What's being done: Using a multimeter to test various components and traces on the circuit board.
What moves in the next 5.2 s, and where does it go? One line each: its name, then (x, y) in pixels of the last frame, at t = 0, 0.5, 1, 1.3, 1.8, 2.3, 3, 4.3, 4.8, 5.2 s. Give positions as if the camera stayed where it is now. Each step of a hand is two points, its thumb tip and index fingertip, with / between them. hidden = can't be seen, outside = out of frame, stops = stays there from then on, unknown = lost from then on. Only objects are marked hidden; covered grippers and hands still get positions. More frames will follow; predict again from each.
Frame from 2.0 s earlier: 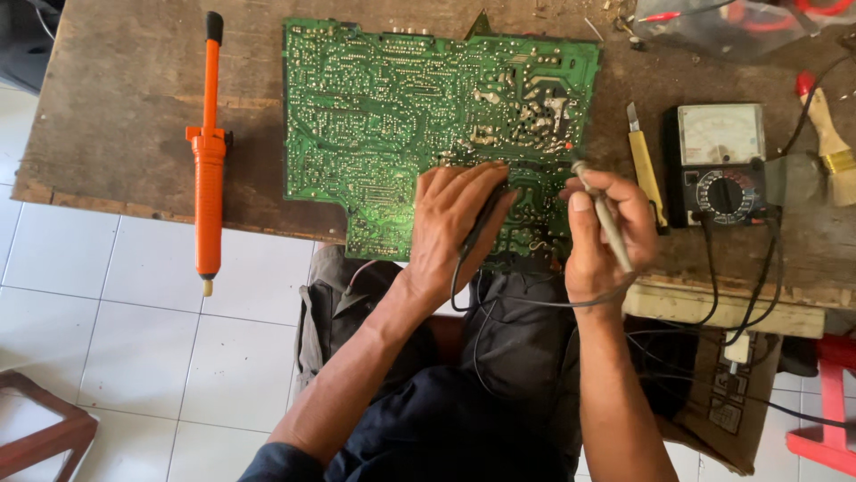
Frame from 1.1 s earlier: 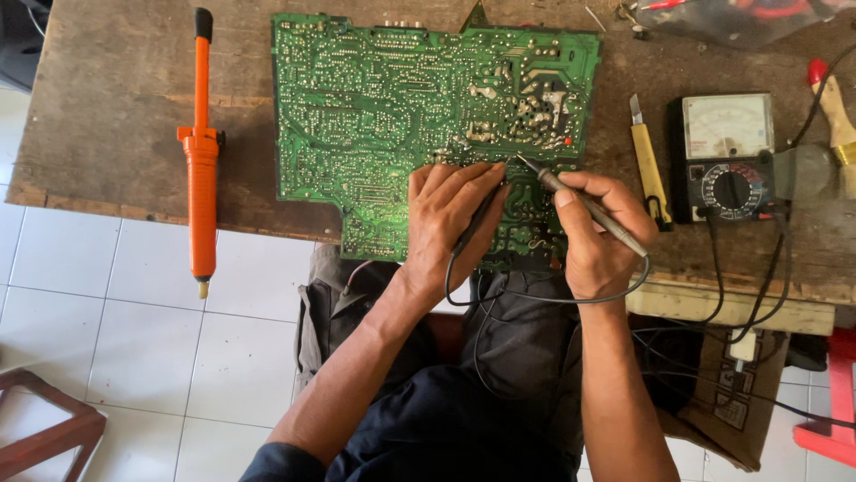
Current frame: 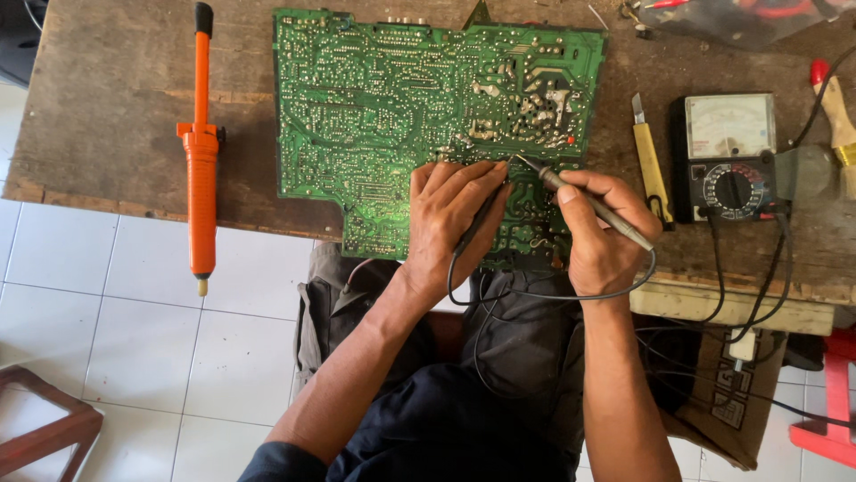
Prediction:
black multimeter probe: (479, 218) (478, 219) (476, 217) (462, 232) (437, 288) (264, 295) (313, 270) (303, 252) (304, 254) (296, 256)
grey multimeter probe: (595, 208) (595, 207) (619, 235) (593, 306) (471, 382) (753, 370) (625, 285) (613, 238) (641, 271) (627, 263)
left hand: (513, 187)/(510, 173) (511, 186)/(510, 174) (510, 193)/(505, 172) (480, 249)/(498, 211) (414, 258)/(447, 217) (271, 224)/(274, 189) (325, 232)/(316, 204) (313, 215)/(291, 197) (311, 219)/(292, 197) (299, 219)/(289, 199)
right hand: (568, 188)/(570, 179) (567, 187)/(570, 178) (595, 201)/(588, 187) (582, 294)/(590, 261) (436, 425)/(458, 377) (849, 424)/(752, 332) (609, 276)/(609, 253) (589, 229)/(596, 202) (626, 247)/(631, 221) (614, 249)/(622, 218)

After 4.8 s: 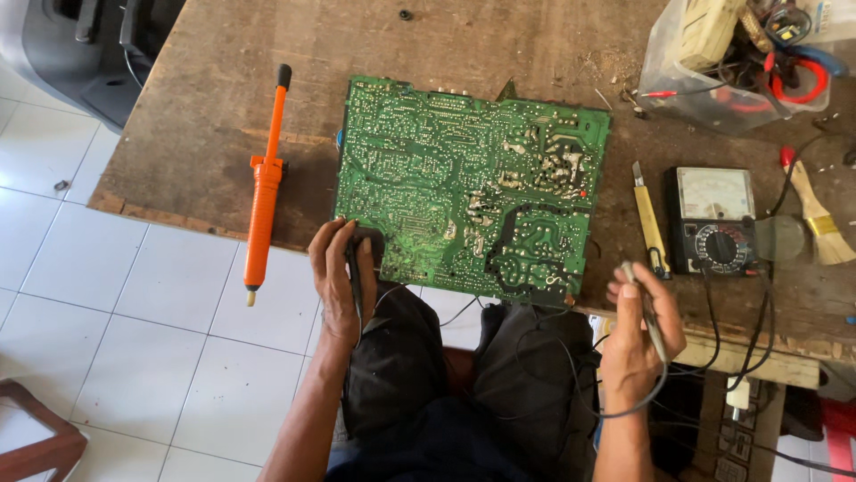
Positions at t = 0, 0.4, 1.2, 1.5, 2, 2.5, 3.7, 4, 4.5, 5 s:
grey multimeter probe: (646, 311) (634, 304) (627, 295) (633, 300) (623, 290) (624, 295) (539, 260) stops
right hand: (633, 288)/(637, 267) (622, 290)/(629, 265) (607, 270)/(616, 259) (607, 268)/(612, 256) (603, 270)/(610, 257) (602, 273)/(608, 260) (518, 234)/(521, 222) stops

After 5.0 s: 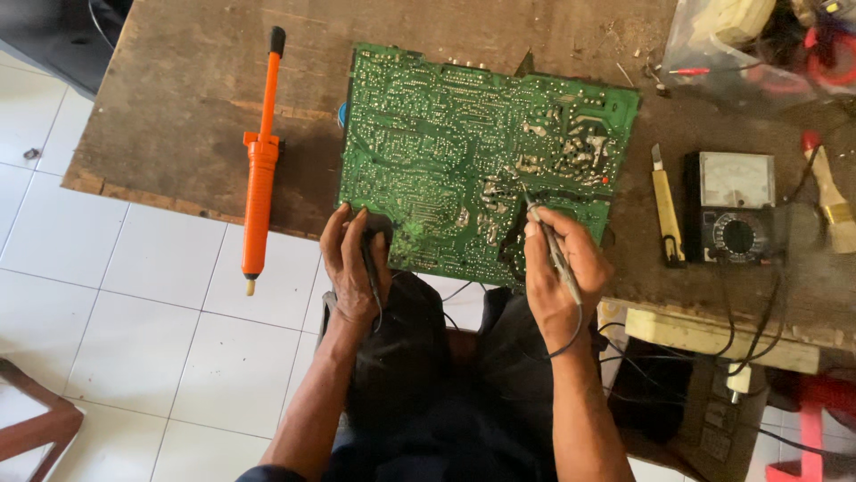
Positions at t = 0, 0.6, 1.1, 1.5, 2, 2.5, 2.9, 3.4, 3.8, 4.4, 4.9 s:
green and brown circuit board: (481, 163) (481, 163) (481, 163) (481, 163) (481, 163) (481, 163) (481, 163) (481, 163) (481, 163) (485, 171) (739, 172)
black multimeter probe: (370, 268) (370, 269) (371, 266) (371, 267) (372, 267) (373, 266) (360, 279) (417, 324) (323, 280) (326, 308) (651, 395)
grey multimeter probe: (556, 254) (558, 256) (544, 257) (561, 255) (568, 254) (563, 253) (591, 255) (693, 298) (627, 289) (609, 313) (790, 341)
left hand: (380, 235)/(364, 215) (380, 236)/(365, 216) (381, 235)/(365, 215) (381, 235)/(365, 216) (381, 235)/(366, 216) (381, 235)/(365, 215) (377, 243)/(360, 215) (443, 286)/(441, 257) (348, 234)/(333, 207) (360, 211)/(347, 195) (744, 223)/(790, 166)
right hand: (534, 225)/(536, 212) (538, 229)/(546, 214) (531, 226)/(536, 215) (539, 227)/(544, 215) (543, 227)/(548, 216) (541, 228)/(545, 217) (566, 231)/(574, 212) (675, 265)/(674, 245) (599, 266)/(619, 246) (581, 294)/(594, 272) (704, 341)/(717, 238)

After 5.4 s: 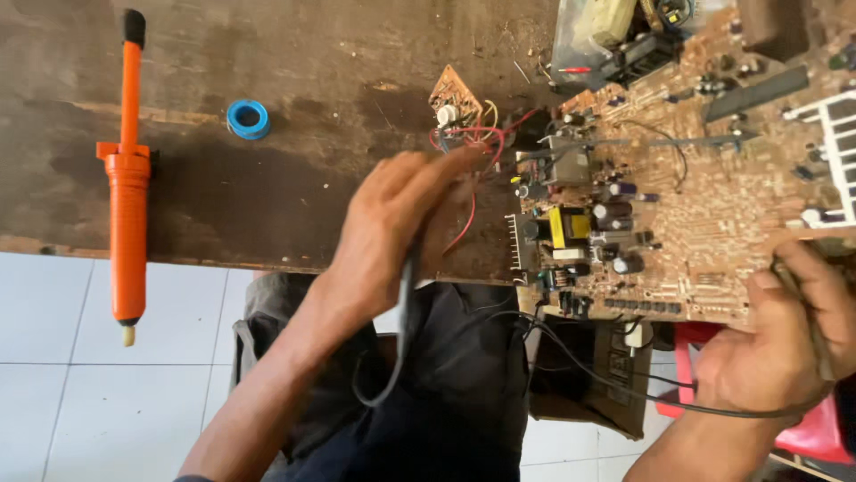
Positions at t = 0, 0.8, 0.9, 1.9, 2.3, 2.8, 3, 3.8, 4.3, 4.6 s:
green and brown circuit board: (695, 187) (701, 192) (704, 195) (702, 200) (703, 201) (702, 199) (700, 199) (655, 163) (409, 176) (377, 191)
black multimeter probe: (408, 281) (340, 246) (338, 246) (341, 245) (344, 246) (345, 246) (348, 246) (393, 224) (161, 390) (171, 320)
grey multimeter probe: (802, 308) hidden hidden hidden hidden hidden hidden (699, 306) (346, 281) (325, 300)
left hand: (467, 198)/(481, 156) (361, 174)/(365, 158) (360, 174)/(365, 157) (360, 172)/(363, 158) (359, 173)/(364, 157) (360, 172)/(365, 156) (366, 174)/(369, 156) (437, 166)/(442, 180) (204, 257)/(204, 195) (208, 239)/(192, 203)
right hand: (760, 286)/(788, 246) (791, 290)/(807, 250) (797, 295)/(815, 258) (786, 276)/(797, 234) (779, 273)/(792, 234) (784, 273)/(797, 240) (784, 279)/(796, 234) (671, 268)/(702, 238) (307, 310)/(322, 265) (311, 347)/(317, 298)

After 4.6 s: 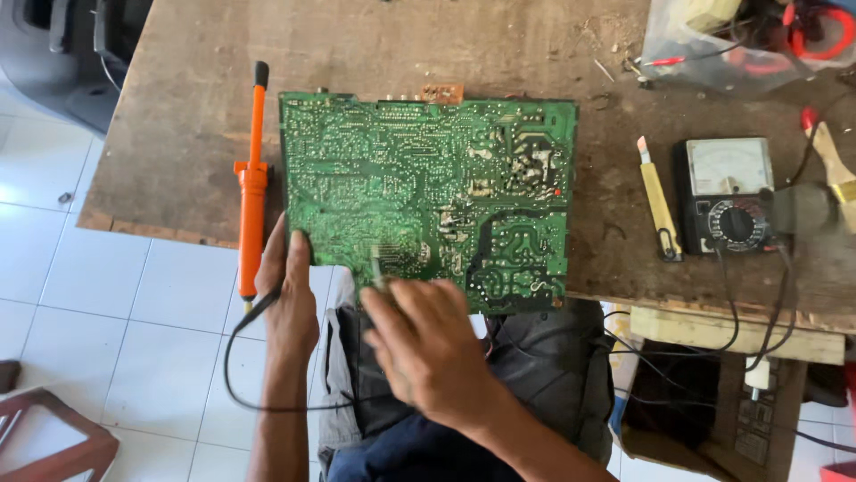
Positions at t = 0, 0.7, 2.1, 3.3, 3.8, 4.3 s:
black multimeter probe: (265, 301) (296, 286) (401, 347) (594, 232) stops
grey multimeter probe: (383, 295) (563, 289) (477, 425) (623, 232) stops
orange desoldering pump: (253, 189) (253, 189) (253, 189) hidden (223, 288) (433, 345)
left hand: (296, 239)/(289, 211) (309, 225)/(296, 203) (472, 364)/(453, 324) unknown
right hand: (368, 334)/(372, 292) (539, 274)/(539, 252) (462, 441)/(447, 423) outside unknown

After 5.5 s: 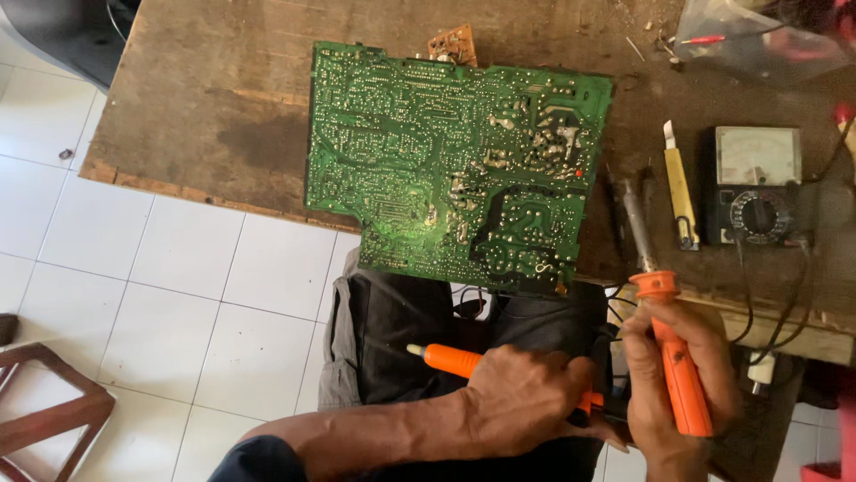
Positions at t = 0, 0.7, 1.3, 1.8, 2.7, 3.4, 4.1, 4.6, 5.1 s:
orange desoldering pump: (535, 383) (427, 290) (427, 278) (418, 269) (246, 176) (270, 137) (264, 144) stops
orange soldering iron: (658, 297) (607, 286) (608, 286) (598, 283) (611, 282) (704, 211) (688, 332) (622, 289) (600, 283)
yellow utility knife: (679, 187) (679, 187) (679, 187) (679, 187) (679, 187) (679, 187) (591, 261) (488, 263) (486, 255)
left hand: (614, 440)/(572, 381) (460, 315)/(451, 284) (472, 313)/(467, 258) (462, 302)/(456, 251) (276, 160)/(245, 164) (281, 160)/(243, 104) (477, 281)/(474, 253) (493, 277)/(499, 278) (484, 268)/(495, 278)
right hand: (636, 333)/(653, 307) (619, 311)/(627, 287) (616, 314)/(627, 288) (606, 308)/(616, 283) (622, 314)/(632, 285) (690, 246)/(678, 216) (617, 339)/(671, 346) (627, 325)/(646, 295) (612, 308)/(619, 288)

